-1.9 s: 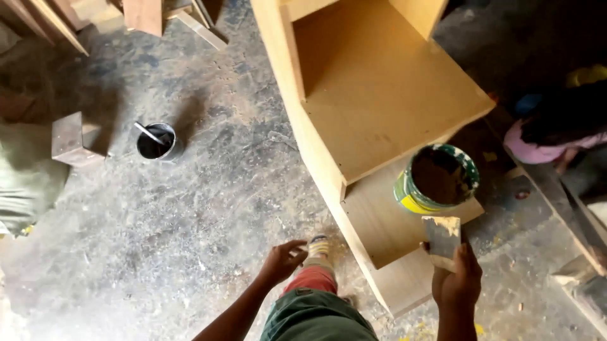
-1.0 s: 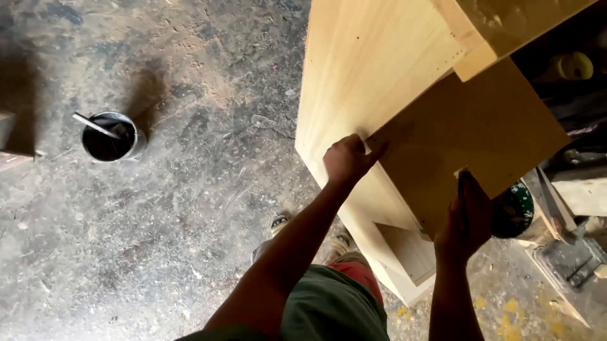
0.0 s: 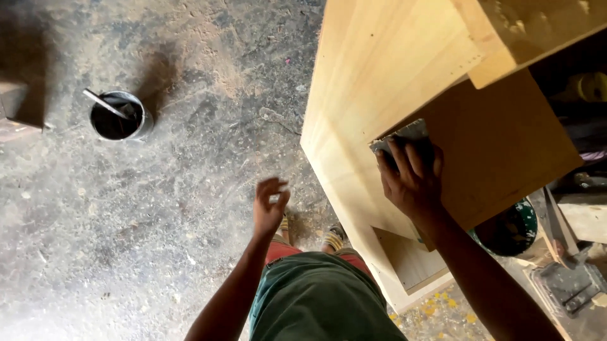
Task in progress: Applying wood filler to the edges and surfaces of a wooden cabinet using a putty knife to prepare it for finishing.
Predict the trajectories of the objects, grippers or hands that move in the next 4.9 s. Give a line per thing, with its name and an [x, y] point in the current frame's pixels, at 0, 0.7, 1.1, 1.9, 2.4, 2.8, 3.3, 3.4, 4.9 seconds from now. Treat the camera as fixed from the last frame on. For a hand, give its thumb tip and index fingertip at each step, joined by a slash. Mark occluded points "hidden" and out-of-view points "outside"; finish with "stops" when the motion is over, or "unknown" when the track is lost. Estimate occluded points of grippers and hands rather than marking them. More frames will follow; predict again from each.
wide metal putty knife: [402, 142] [396, 144] [398, 139] [399, 135] [411, 130] [404, 130] [401, 135] [400, 136] [409, 144]
left hand: [288, 191]/[287, 183] [266, 231]/[263, 234] [255, 241]/[253, 245] [245, 262]/[241, 273] [249, 255]/[248, 263] [246, 267]/[245, 268] [253, 254]/[252, 256] stops
right hand: [382, 162]/[378, 154] [386, 166]/[378, 161] [390, 159]/[384, 155] [389, 146]/[390, 154] [407, 145]/[394, 141] [405, 146]/[391, 146] [394, 154]/[379, 151] [392, 156]/[379, 152] [396, 171]/[388, 162]

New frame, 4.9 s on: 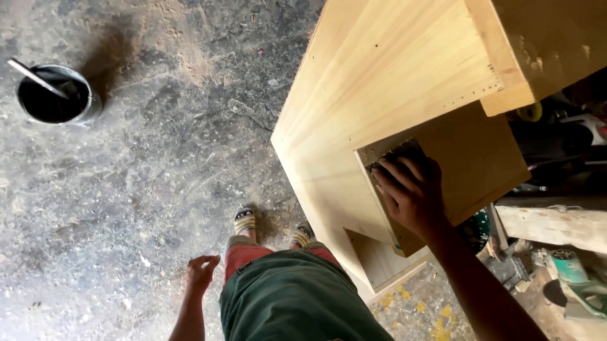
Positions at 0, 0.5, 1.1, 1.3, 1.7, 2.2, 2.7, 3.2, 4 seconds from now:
wide metal putty knife: [396, 156] [388, 164] [392, 149] [388, 156] [394, 169] [433, 228] [427, 240] [437, 232] [438, 241]
left hand: [217, 258]/[215, 259] [215, 257]/[214, 259] [217, 266]/[216, 268] [218, 271]/[215, 271] [227, 254]/[220, 253] [241, 265]/[232, 265] [252, 277]/[243, 276] [253, 283]/[244, 283] [254, 278]/[246, 278]
right hand: [381, 182]/[375, 173] [378, 188]/[370, 182] [384, 168]/[371, 163] [383, 170]/[372, 168] [380, 192]/[382, 197] [420, 256]/[410, 244] [417, 265]/[408, 257] [426, 254]/[414, 248] [425, 263]/[417, 263]

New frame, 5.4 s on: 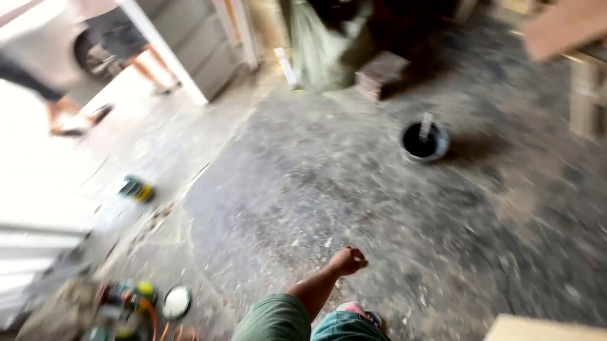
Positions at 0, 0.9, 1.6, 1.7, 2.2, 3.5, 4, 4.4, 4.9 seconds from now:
left hand: [370, 264]/[366, 260] [430, 306]/[428, 305] outside outside outside outside outside outside outside

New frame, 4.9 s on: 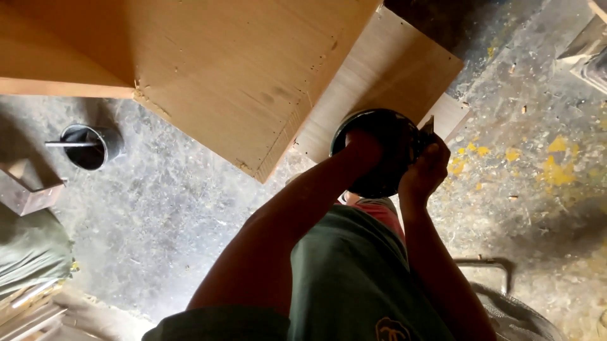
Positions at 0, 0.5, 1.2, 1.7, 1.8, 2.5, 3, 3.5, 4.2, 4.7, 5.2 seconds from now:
wide metal putty knife: [426, 134] [427, 136] [426, 141] [423, 145] [422, 146] [418, 140] [445, 192] [431, 202] [415, 197] [413, 211] [398, 221]
green and yellow can of wood filler: [376, 153] [380, 152] [375, 156] [374, 158] [370, 168] [368, 153] [365, 167] stops
flat wooden stick: hidden hidden hidden hidden hidden [357, 145] [352, 172] [366, 198] [387, 199] [377, 183] [370, 189]
left hand: [336, 159]/[334, 152] [326, 175]/[325, 168] [368, 169]/[363, 164] [369, 168]/[365, 165] [371, 159]/[368, 157] [355, 153]/[342, 147] [344, 195]/[338, 173] [356, 226]/[347, 198] [381, 225]/[368, 200] [366, 212]/[362, 189] [359, 214]/[363, 189]
right hand: [438, 143]/[433, 133] [436, 148]/[431, 136] [434, 154]/[432, 143] [434, 155]/[433, 147] [430, 157]/[427, 148] [423, 146]/[430, 131] [479, 194]/[466, 170] [454, 199]/[436, 181] [429, 198]/[416, 180] [442, 200]/[418, 190] [421, 205]/[396, 202]

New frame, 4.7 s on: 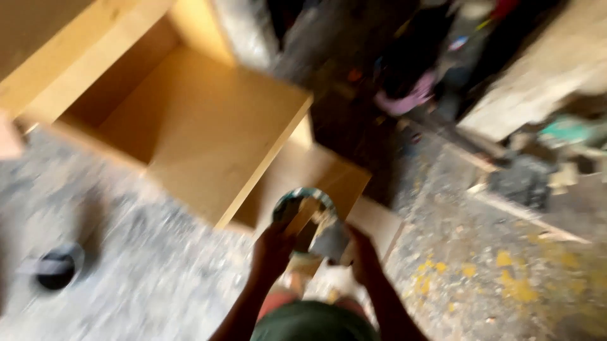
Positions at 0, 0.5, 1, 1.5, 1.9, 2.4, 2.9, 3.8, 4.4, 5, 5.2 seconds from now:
wide metal putty knife: [332, 241] [322, 248] [331, 246] [343, 221] [330, 186] [319, 142] [311, 128] [298, 104] [303, 97] [298, 106] [289, 103]
flat wooden stick: [302, 216] [301, 227] [291, 233] hidden hidden hidden hidden hidden hidden hidden hidden
left hand: [294, 236]/[294, 225] [292, 243]/[298, 232] [283, 238]/[285, 234] [245, 209]/[246, 194] [227, 134]/[230, 123] [250, 109]/[252, 94] [247, 111]/[253, 100] [251, 113]/[255, 99] [253, 115]/[256, 101] [250, 106]/[254, 98] [248, 104]/[253, 98]
right hand: [346, 225]/[335, 227] [332, 229]/[320, 236] [352, 235]/[331, 230] [373, 215]/[349, 206] [356, 183]/[338, 174] [333, 146]/[330, 134] [321, 132]/[321, 122] [294, 114]/[293, 101] [310, 97]/[305, 97] [302, 106]/[304, 107] [293, 103]/[292, 103]

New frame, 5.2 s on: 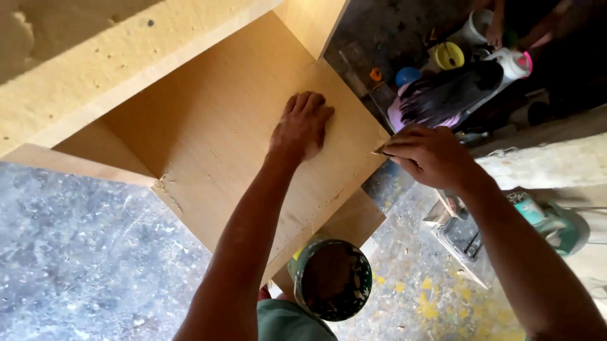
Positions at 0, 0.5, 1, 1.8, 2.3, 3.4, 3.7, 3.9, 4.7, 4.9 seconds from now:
wide metal putty knife: [382, 151] [386, 157] [380, 156] [376, 170] [386, 164] [391, 153] [386, 155] [384, 167] [378, 149] [382, 155]
right hand: [392, 157]/[385, 152] [396, 163]/[399, 171] [378, 177]/[371, 170] [370, 192]/[362, 188] [392, 171]/[386, 164] [383, 177]/[373, 163] [382, 174]/[375, 168] [390, 168]/[385, 165] [409, 146]/[383, 148] [409, 150]/[382, 155]

